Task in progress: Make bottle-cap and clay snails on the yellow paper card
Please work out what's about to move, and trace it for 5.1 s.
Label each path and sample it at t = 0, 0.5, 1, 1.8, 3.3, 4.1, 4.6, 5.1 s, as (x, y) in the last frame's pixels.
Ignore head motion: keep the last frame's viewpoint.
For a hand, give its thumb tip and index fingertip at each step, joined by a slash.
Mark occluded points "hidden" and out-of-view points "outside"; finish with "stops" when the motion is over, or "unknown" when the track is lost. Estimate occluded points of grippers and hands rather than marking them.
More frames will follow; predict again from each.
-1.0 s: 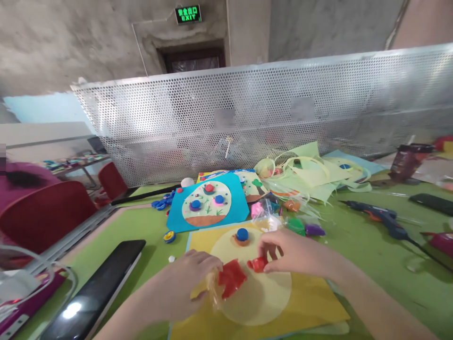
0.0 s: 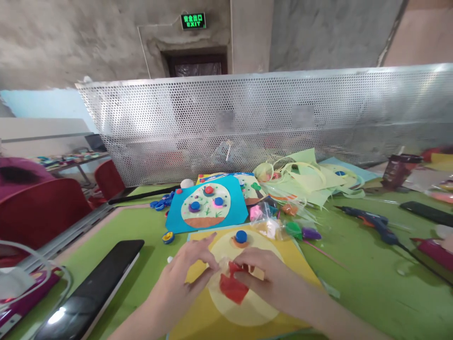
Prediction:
clear bag of red clay: (232, 284) (236, 288) (236, 295) (241, 283) (225, 261) (221, 273) (230, 270) (229, 272)
left hand: (210, 264)/(214, 270) (216, 268)/(196, 221) (220, 271)/(189, 220) (190, 225)/(187, 208) (200, 254)/(204, 239) unknown
right hand: (238, 272)/(235, 283) (238, 274)/(232, 286) (233, 277)/(226, 291) (235, 258)/(238, 268) (233, 274)/(223, 244) (218, 313)/(216, 252) (219, 311)/(220, 254) (219, 288)/(222, 268)

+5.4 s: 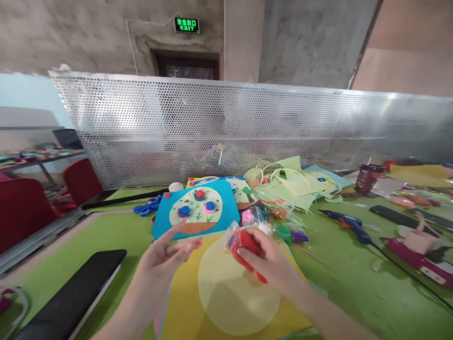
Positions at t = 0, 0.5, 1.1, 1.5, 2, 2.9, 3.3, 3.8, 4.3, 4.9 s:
clear bag of red clay: (246, 247) (209, 255) stops
left hand: (192, 241)/(182, 221) (201, 264)/(190, 227) (202, 270)/(203, 243) (204, 272)/(210, 248) (211, 280)/(220, 253) (205, 298)/(208, 255) (221, 283)/(216, 249) (217, 285)/(221, 273) (214, 277)/(183, 233) (211, 262)/(189, 223)
right hand: (237, 250)/(237, 241) (222, 264)/(217, 235) (219, 282)/(213, 271) (214, 291)/(210, 291) (216, 304)/(208, 296) (230, 273)/(238, 296) (220, 285)/(213, 305) (220, 287)/(212, 294) (223, 278)/(221, 293) (230, 265)/(234, 281)

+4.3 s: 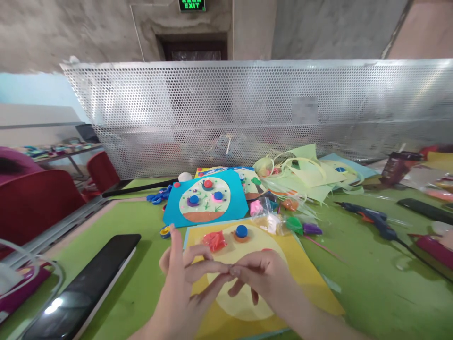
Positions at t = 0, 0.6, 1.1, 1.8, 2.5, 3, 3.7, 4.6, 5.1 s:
red bottle cap with red clay: (267, 256) (267, 256) (267, 256) (267, 256) (267, 256) (267, 256) (270, 255) (261, 227) (262, 227)
left hand: (219, 263)/(189, 220) (216, 249)/(196, 211) (216, 248)/(210, 222) (217, 250)/(223, 246) (220, 259)/(222, 237) (220, 261)/(225, 236) (217, 256)/(224, 240) (216, 258)/(224, 245) (216, 257)/(220, 248)
right hand: (228, 265)/(226, 278) (235, 253)/(240, 268) (228, 274)/(231, 282) (227, 295)/(233, 296) (235, 285)/(234, 282) (252, 253)/(250, 248) (275, 264)/(267, 237) (265, 234)/(265, 240) (263, 234)/(259, 232)

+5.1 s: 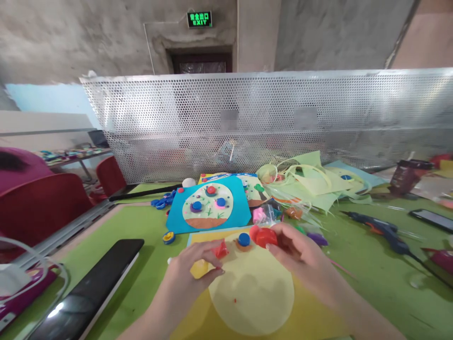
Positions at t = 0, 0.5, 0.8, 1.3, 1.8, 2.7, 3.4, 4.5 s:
red bottle cap with red clay: (264, 237) (260, 253) (254, 266) (235, 281) (227, 286) (228, 288) (229, 286) (229, 296)
left hand: (218, 265)/(222, 256) (217, 260)/(217, 245) (218, 262)/(212, 240) (221, 277)/(217, 242) (224, 271)/(226, 253) (220, 275)/(224, 243) (217, 284)/(219, 244) (223, 284)/(217, 244)
right hand: (266, 244)/(262, 241) (263, 256)/(258, 246) (256, 265)/(253, 256) (253, 287)/(250, 278) (247, 304)/(247, 294) (246, 311)/(249, 300) (246, 306)/(248, 296) (242, 315)/(247, 306)

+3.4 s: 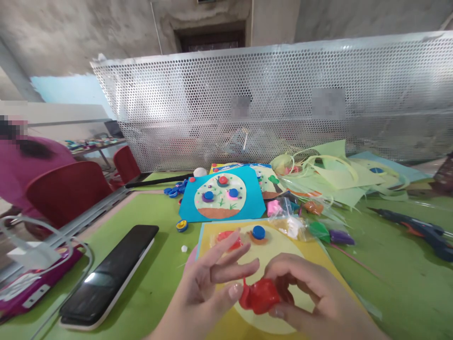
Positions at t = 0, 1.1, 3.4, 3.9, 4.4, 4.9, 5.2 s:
red bottle cap with red clay: (261, 296) (258, 302) (274, 231) (273, 247) (274, 277) (285, 253) (270, 286)
left hand: (237, 282)/(236, 237) (243, 281)/(234, 237) (237, 257)/(236, 237) (239, 268)/(239, 236) (242, 270)/(237, 231) (238, 266)/(228, 220) (239, 266)/(237, 232)
right hand: (267, 305)/(270, 295) (262, 313)/(267, 305) (278, 234)/(277, 228) (277, 251)/(275, 243) (279, 283)/(277, 270) (288, 256)/(283, 246) (273, 290)/(270, 278)

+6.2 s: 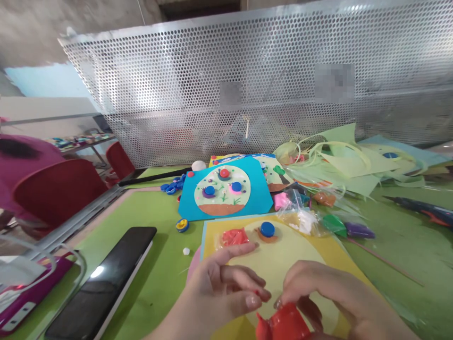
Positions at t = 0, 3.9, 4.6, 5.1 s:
red bottle cap with red clay: (285, 325) (275, 294) (276, 303) (272, 296)
right hand: (285, 338)/(285, 318) (283, 309)/(268, 280) (282, 314)/(266, 290) (283, 306)/(268, 286)

